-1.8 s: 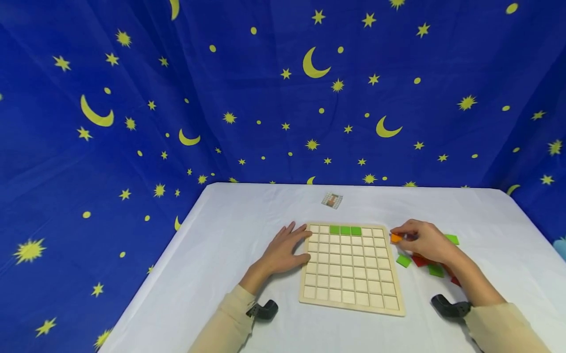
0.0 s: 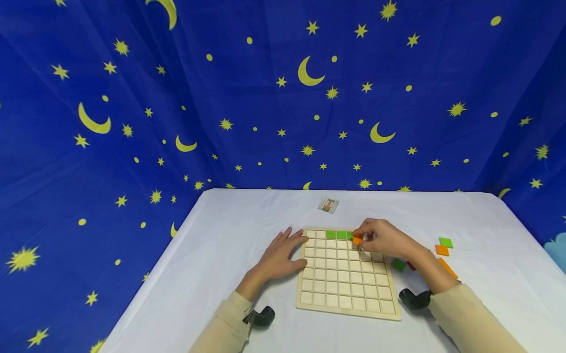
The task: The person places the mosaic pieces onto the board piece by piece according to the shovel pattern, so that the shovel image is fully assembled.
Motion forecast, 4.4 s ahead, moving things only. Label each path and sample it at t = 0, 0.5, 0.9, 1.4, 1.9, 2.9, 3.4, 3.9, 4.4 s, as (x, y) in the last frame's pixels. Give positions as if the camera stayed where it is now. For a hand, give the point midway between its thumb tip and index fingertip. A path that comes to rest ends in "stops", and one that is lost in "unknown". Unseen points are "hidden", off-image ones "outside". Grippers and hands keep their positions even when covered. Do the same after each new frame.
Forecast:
orange square tile: (357, 240) (351, 241) (345, 242) stops
right hand: (353, 242) (345, 243) (341, 243) (338, 245) (338, 245) (362, 242) (377, 243) (398, 248) (408, 253)

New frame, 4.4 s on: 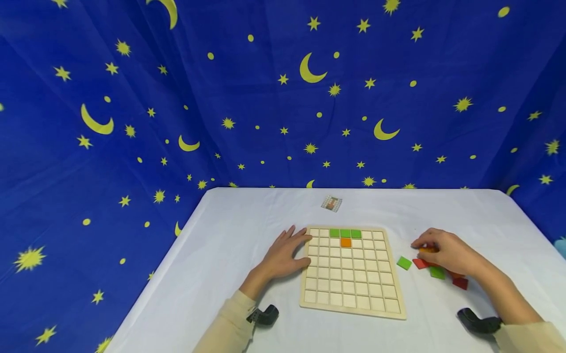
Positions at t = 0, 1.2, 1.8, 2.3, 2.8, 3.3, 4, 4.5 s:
orange square tile: (424, 253) (422, 251) (405, 249) (388, 249) (370, 250) (357, 250) (348, 252) (345, 253)
right hand: (413, 252) (415, 253) (402, 250) (383, 250) (366, 251) (352, 250) (342, 253) (341, 253)

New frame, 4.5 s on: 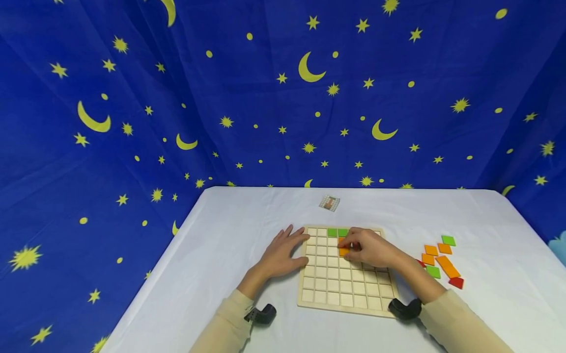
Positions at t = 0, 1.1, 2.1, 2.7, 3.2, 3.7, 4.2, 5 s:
right hand: (338, 252) (357, 247) (387, 246) (404, 248) (417, 253) (427, 251) stops

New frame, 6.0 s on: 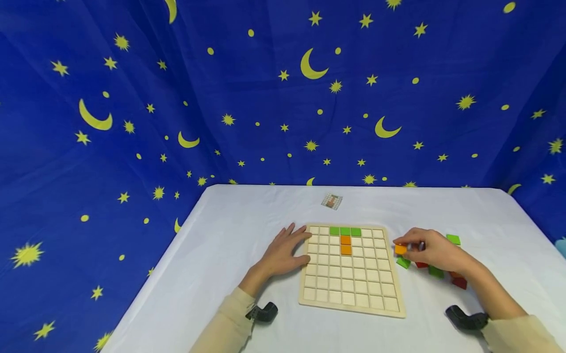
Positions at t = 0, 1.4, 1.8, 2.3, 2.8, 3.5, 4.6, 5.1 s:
orange square tile: (401, 250) (363, 259) (355, 261) (350, 260) stops
right hand: (397, 251) (358, 258) (350, 260) (346, 261) (343, 263) (343, 263) (380, 257) (396, 258)

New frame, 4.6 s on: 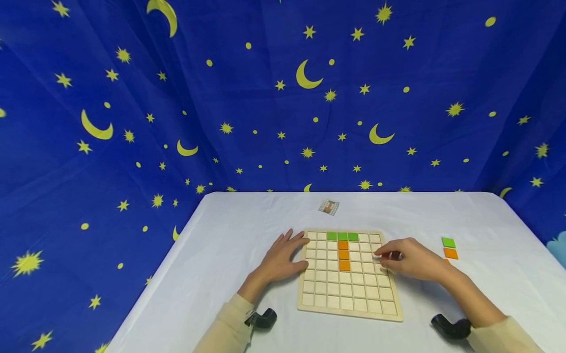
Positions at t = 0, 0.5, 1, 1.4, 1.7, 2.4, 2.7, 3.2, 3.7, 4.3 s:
right hand: (376, 260) (392, 261) (405, 260) (412, 260) (417, 258) (421, 259) (422, 259) (416, 258) stops

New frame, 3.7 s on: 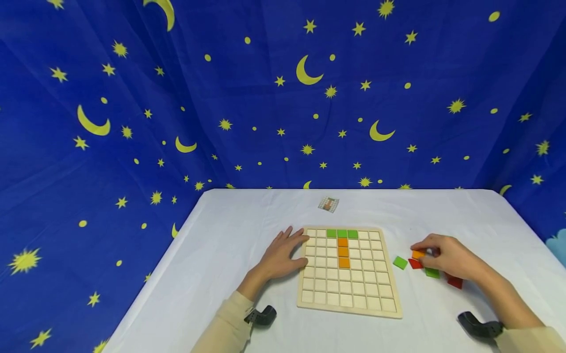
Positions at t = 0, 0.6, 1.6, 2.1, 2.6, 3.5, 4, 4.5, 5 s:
orange square tile: (417, 255) (417, 255) (412, 256) (399, 257) (382, 260) (364, 266) (351, 270) (345, 274) (344, 274)
right hand: (413, 256) (413, 257) (409, 258) (397, 257) (379, 260) (360, 268) (346, 271) (341, 275) (341, 275)

